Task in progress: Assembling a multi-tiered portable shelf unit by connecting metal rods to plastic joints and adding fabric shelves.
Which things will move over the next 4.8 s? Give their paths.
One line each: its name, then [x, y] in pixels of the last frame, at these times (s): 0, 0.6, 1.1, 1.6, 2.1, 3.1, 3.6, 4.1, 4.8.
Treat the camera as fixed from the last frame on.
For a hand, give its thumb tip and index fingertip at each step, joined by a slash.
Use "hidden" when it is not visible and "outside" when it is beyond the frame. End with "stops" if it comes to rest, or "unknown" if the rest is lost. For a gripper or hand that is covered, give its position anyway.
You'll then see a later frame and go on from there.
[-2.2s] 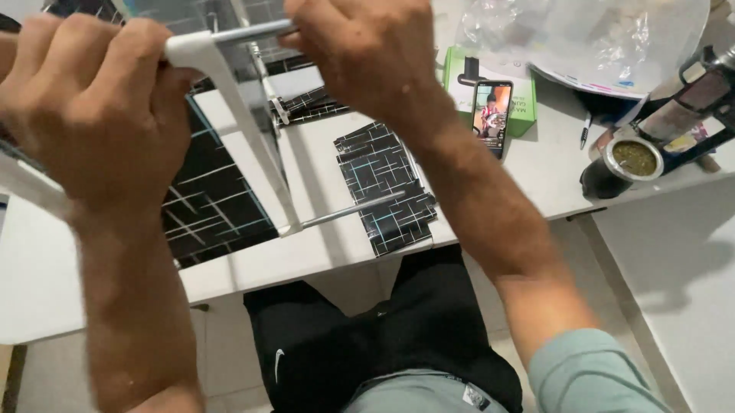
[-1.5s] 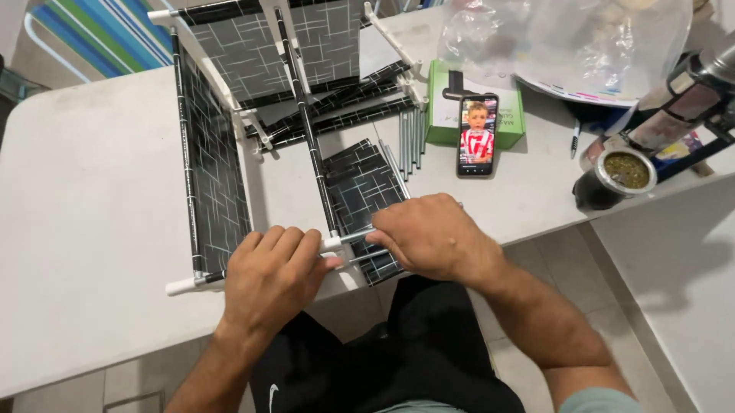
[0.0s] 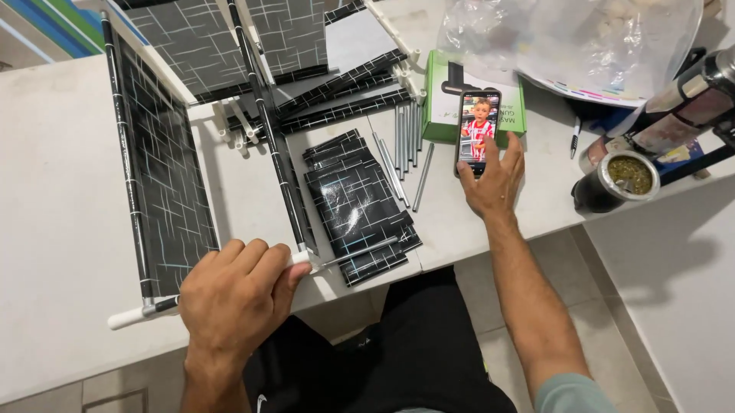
black fabric shelf unit with white joints: [212, 149] [205, 155] [155, 175] [158, 172] [174, 180] [205, 193] [188, 189] [184, 190] [187, 163]
short metal rod: [361, 251] [360, 252] [349, 268] [363, 273] [377, 284] [386, 293] [397, 289] [438, 196] hidden
small black and grey fabric panel: [293, 34] [285, 37] [273, 50] [303, 62] [316, 66] [334, 68] [335, 70] [336, 70] [364, 104]
left hand: [310, 262]/[278, 269] [312, 264]/[277, 268] [245, 226]/[247, 241] [325, 282]/[325, 277] [333, 299]/[335, 288] [344, 297]/[349, 300] [343, 302]/[350, 295] [327, 299]/[344, 298] [248, 273]/[281, 272]
right hand: [462, 163]/[485, 139] [391, 236]/[396, 221] [337, 279]/[356, 271] [354, 278]/[371, 276] [375, 281]/[375, 266] [384, 301]/[400, 294] [409, 282]/[424, 288] [436, 218]/[444, 195] [398, 197]/[413, 167]

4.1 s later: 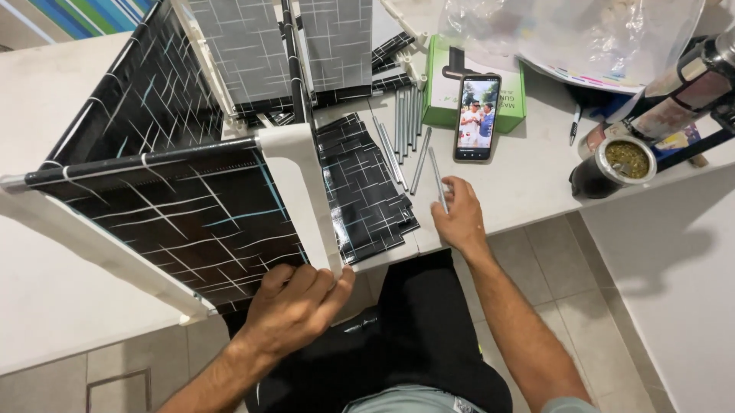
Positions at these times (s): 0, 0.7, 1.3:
black fabric shelf unit with white joints: [189, 161] [195, 125] [175, 148]
small black and grey fabric panel: [339, 46] [365, 73] [383, 107]
left hand: [327, 271]/[343, 271] [252, 234]/[283, 236] [246, 256]/[272, 270]
right hand: [435, 202]/[444, 179] [398, 179]/[414, 150] [353, 156]/[368, 124]

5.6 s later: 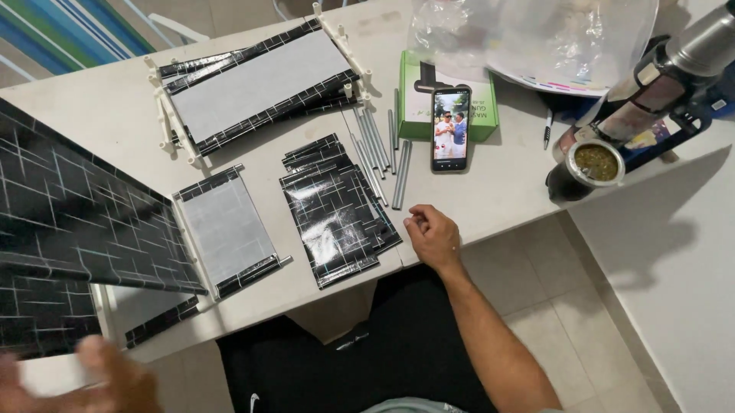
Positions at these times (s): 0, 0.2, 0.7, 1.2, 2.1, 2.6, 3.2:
black fabric shelf unit with white joints: [86, 241] [85, 247] [79, 254] [76, 274] [91, 278] [106, 276] [107, 273]
small black and grey fabric panel: [227, 232] [227, 232] [222, 253] [209, 332] [211, 324] [257, 304] [326, 250]
short metal rod: [253, 276] [253, 276] [233, 301] [198, 379] [173, 329] [234, 296] [221, 311]
short metal rod: [210, 181] [210, 181] [218, 194] [254, 264] hidden hidden [292, 319]
left hand: [88, 349]/[95, 342] [218, 285]/[187, 277] [157, 296]/[166, 337] [122, 352]/[99, 410] [117, 393]/[85, 405] [179, 376]/[145, 370] [186, 378]/[151, 363]
right hand: [407, 220]/[411, 211] [404, 220]/[408, 212] [404, 221]/[408, 213] [274, 324]/[249, 299] [266, 281]/[268, 288] [310, 270]/[315, 276] [354, 233]/[365, 242]

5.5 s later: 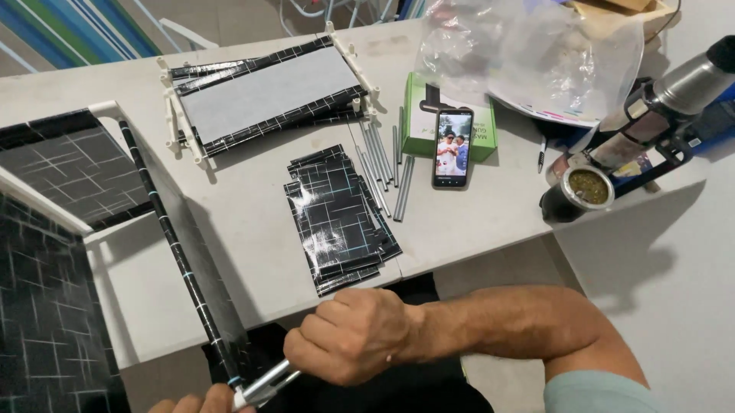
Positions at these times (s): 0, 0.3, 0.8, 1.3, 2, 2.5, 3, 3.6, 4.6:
black fabric shelf unit with white joints: hidden [106, 264] [106, 286] [103, 282] outside outside [43, 307] [88, 286] [90, 276]
short metal rod: [293, 365] [307, 368] [393, 185] hidden hidden hidden hidden hidden hidden
short metal rod: hidden hidden [308, 345] [306, 347] [316, 316] [337, 317] [341, 349] [333, 352] [398, 182]
right hand: [286, 349]/[314, 344] [306, 374]/[332, 362] [398, 207]/[396, 180] [398, 200]/[398, 182] [332, 315]/[344, 293] [332, 331]/[372, 314] [335, 365]/[369, 331] [329, 369]/[366, 347] [400, 208]/[400, 214]

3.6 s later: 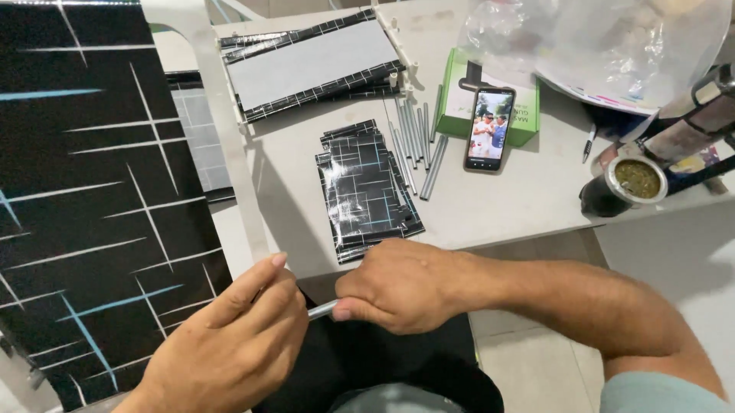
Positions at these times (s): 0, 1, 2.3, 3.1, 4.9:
black fabric shelf unit with white joints: [126, 206] [129, 200] [161, 215] [164, 224] [131, 233]
short metal rod: [339, 304] [425, 158] hidden hidden hidden
left hand: [295, 315]/[290, 296] [263, 322]/[255, 303] unknown
right hand: [332, 316]/[372, 305] [425, 184]/[424, 191] [297, 335]/[291, 327] [276, 369]/[273, 326] [222, 345]/[200, 335]

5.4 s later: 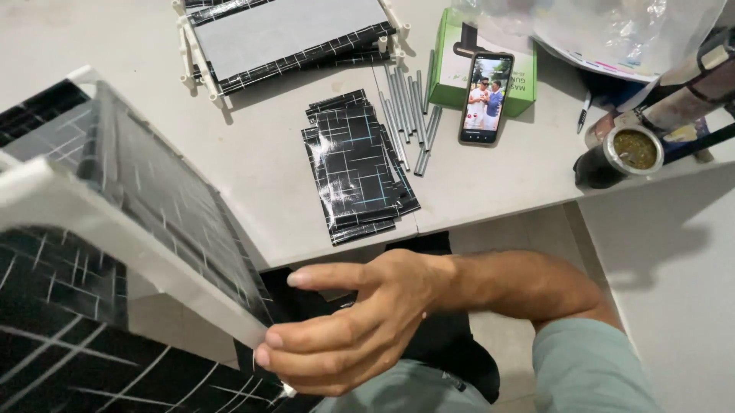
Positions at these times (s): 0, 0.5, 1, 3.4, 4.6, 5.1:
black fabric shelf unit with white joints: [126, 264] [88, 275] [14, 260] [22, 232] [138, 174] [118, 145]
right hand: [297, 374]/[275, 372] [245, 361]/[241, 344] [259, 340]/[290, 337] [198, 370]/[205, 364] [458, 144]/[488, 120] [465, 138]/[492, 114]

